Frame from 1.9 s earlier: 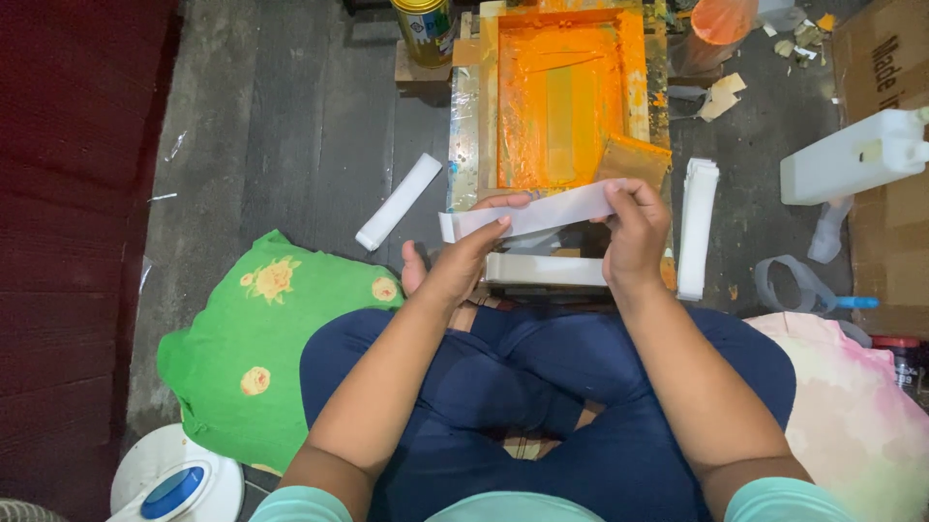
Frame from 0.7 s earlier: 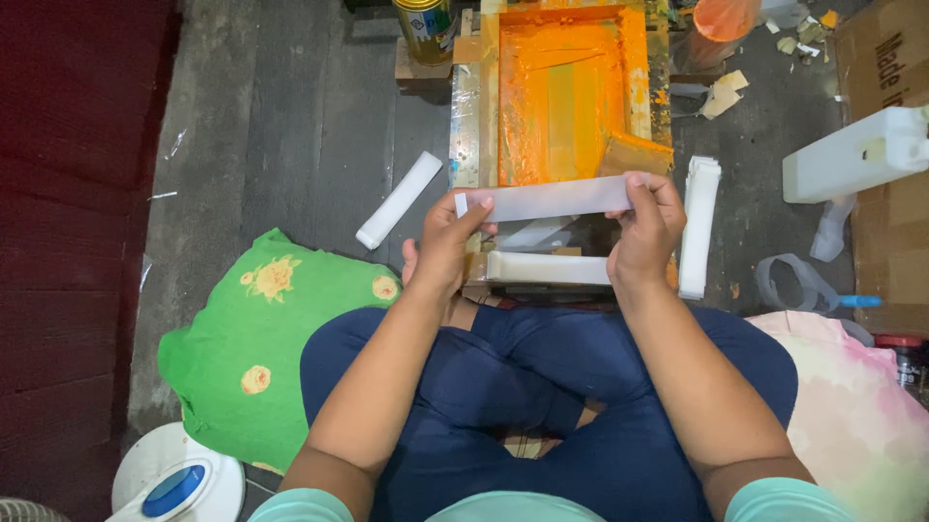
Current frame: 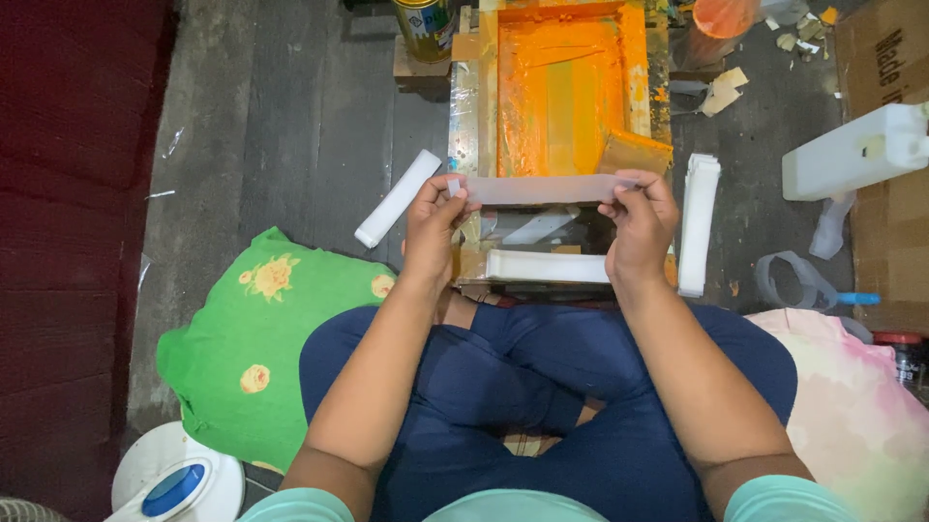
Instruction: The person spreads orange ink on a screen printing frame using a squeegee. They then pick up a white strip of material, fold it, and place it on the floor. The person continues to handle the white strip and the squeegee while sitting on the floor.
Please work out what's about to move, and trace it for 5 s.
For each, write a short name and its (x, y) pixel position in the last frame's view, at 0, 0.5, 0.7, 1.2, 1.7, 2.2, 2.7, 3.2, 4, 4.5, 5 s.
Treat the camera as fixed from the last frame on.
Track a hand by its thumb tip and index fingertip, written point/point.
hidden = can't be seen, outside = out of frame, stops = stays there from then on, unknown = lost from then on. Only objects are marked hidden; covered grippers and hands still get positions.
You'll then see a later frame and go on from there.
translucent white strip: (544, 188) (543, 179) (544, 178) (545, 182) (547, 184) (549, 182) (556, 185) (561, 187) (614, 218) stops
left hand: (463, 192)/(464, 181) (463, 193)/(461, 188) (461, 196)/(456, 192) (462, 198)/(458, 194) (467, 199)/(469, 179) (464, 193)/(463, 171) (470, 193)/(466, 172) (470, 197)/(469, 178) (519, 224)/(523, 201) (531, 241)/(538, 212) (528, 232)/(534, 208)
right hand: (622, 188)/(618, 178) (614, 181)/(615, 187) (611, 181)/(615, 189) (620, 185)/(620, 189) (649, 192)/(624, 182) (612, 182)/(627, 176) (615, 181)/(619, 161) (617, 177)/(608, 162) (558, 209)/(553, 190) (547, 217)/(541, 202) (546, 216)/(539, 202)

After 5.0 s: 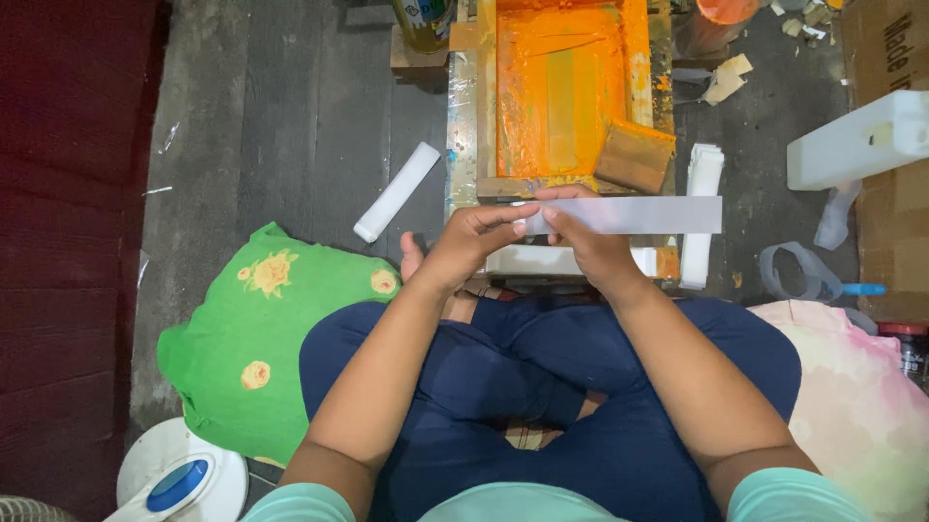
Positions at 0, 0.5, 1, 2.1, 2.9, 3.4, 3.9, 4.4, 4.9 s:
translucent white strip: (617, 215) (606, 215) (559, 209) (495, 193) (492, 184) (492, 186) (478, 222) (478, 222) (471, 219)
left hand: (527, 225)/(533, 200) (521, 217)/(517, 197) (477, 195)/(471, 176) (415, 178)/(400, 170) (410, 167)/(399, 152) (461, 182)/(464, 148) (535, 224)/(549, 200) (527, 216)/(548, 212) (526, 213)/(546, 218)
right hand: (545, 208)/(539, 194) (545, 209)/(539, 196) (548, 202)/(542, 186) (558, 200)/(549, 181) (568, 194)/(561, 177) (567, 197)/(565, 186) (542, 217)/(545, 212) (523, 221)/(529, 224) (518, 228)/(526, 233)

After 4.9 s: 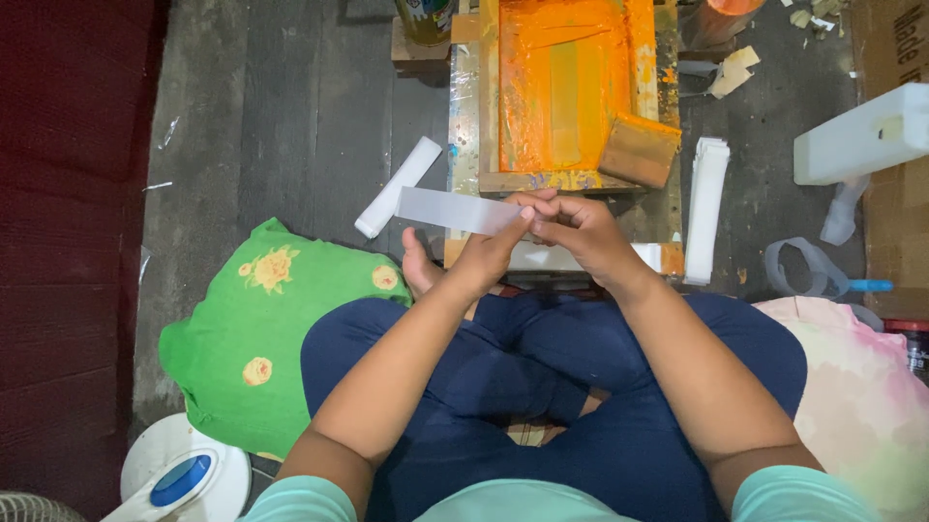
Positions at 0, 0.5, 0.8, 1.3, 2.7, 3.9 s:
translucent white strip: (473, 213) (481, 216) (484, 214) (504, 209) (560, 190) (584, 183)
left hand: (529, 207)/(549, 212) (525, 204)/(545, 205) (521, 198)/(540, 194) (517, 194)/(538, 186) stops
right hand: (521, 222)/(529, 228) (541, 214)/(546, 218) (553, 202)/(557, 205) (579, 180)/(580, 187) (639, 156)/(638, 163) (667, 149)/(666, 157)

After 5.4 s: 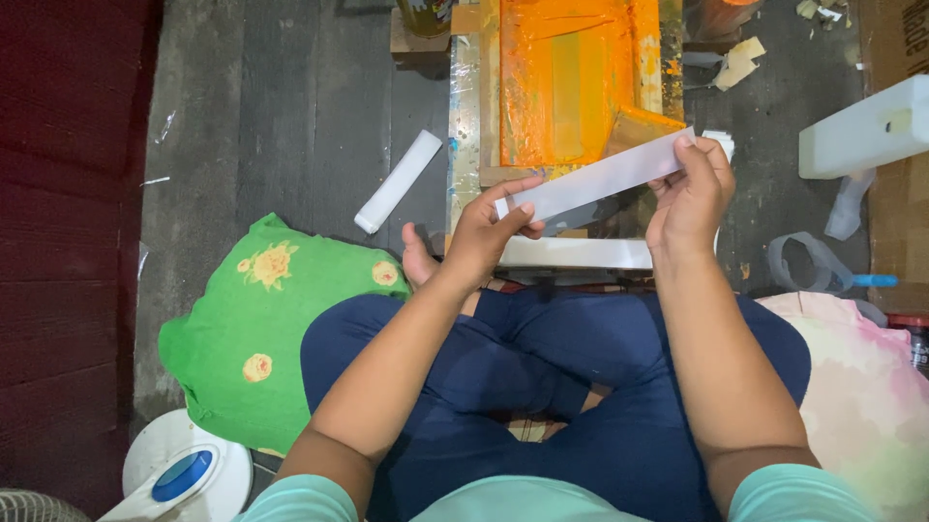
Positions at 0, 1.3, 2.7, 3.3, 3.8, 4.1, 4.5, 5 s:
translucent white strip: (598, 177) (612, 189) (610, 207) (500, 190) (368, 170) (362, 168) (386, 172) (394, 177)
left hand: (532, 205)/(537, 178) (552, 229)/(559, 199) (541, 268)/(559, 232) (408, 205)/(417, 194) (310, 198)/(312, 183) (314, 203)/(332, 195) (350, 198)/(363, 194) (362, 196)/(365, 199)
right hand: (683, 140)/(683, 150) (694, 141)/(693, 150) (670, 142)/(671, 155) (572, 181)/(577, 178) (424, 152)/(421, 136) (382, 116)/(374, 103) (409, 120)/(399, 119) (416, 135)/(413, 134)

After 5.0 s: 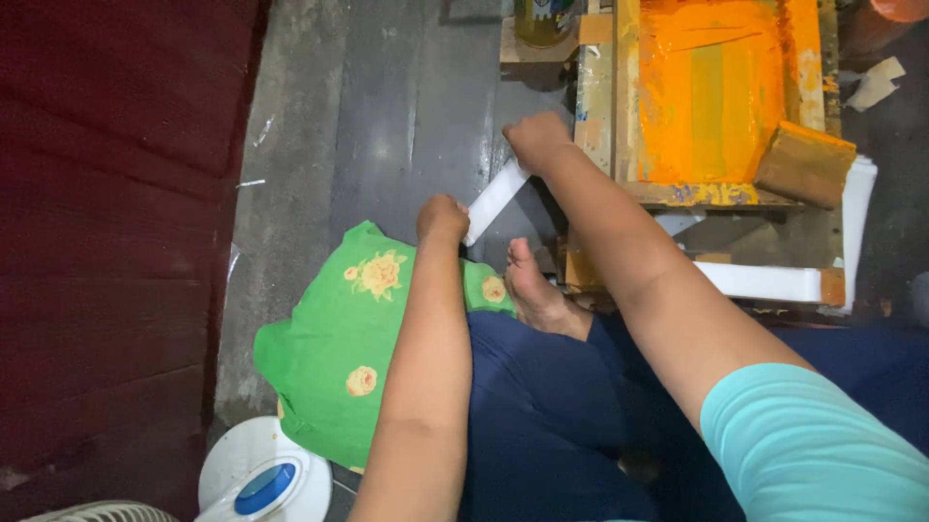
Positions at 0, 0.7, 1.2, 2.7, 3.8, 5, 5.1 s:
left hand: (461, 211)/(463, 214) (467, 220)/(457, 212) (476, 229)/(462, 218) (481, 225)/(463, 211) stops
right hand: (526, 149)/(521, 147) (527, 170)/(510, 146) stops

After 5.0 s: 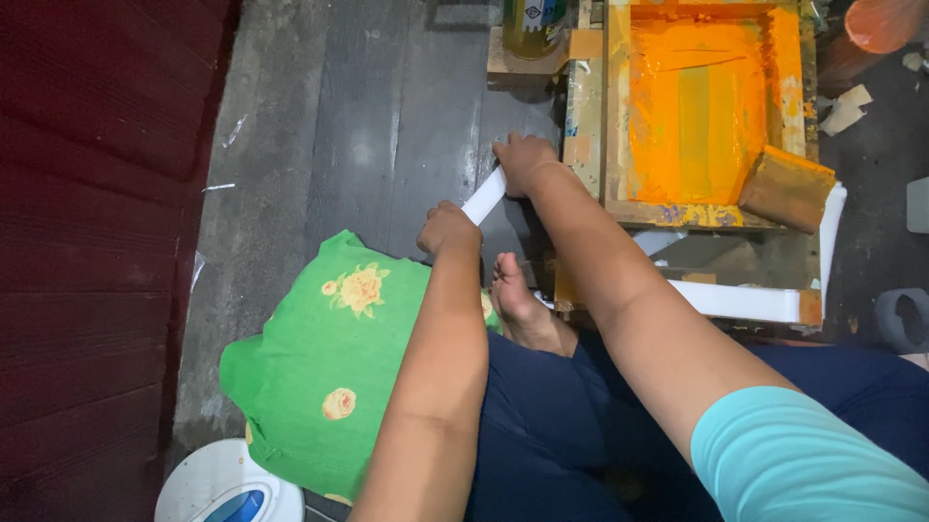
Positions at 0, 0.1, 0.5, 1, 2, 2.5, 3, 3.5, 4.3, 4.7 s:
translucent white strip: (485, 197) (485, 197) (486, 196) (487, 199) (619, 292) stops
left hand: (465, 235)/(444, 219) (467, 235)/(446, 219) (466, 234)/(446, 220) (468, 223)/(450, 207) (591, 248)/(550, 190) (690, 305)/(670, 223) (721, 338)/(728, 247) (703, 333)/(719, 254) (702, 329)/(715, 266) (694, 323)/(700, 267)
right hand: (518, 180)/(500, 155) (518, 180)/(500, 155) (516, 180)/(502, 155) (500, 175)/(498, 151) (806, 282)/(900, 220) (799, 292)/(924, 213) (759, 302)/(806, 210) (744, 322)/(757, 234) (726, 333)/(717, 257) (723, 329)/(706, 264)

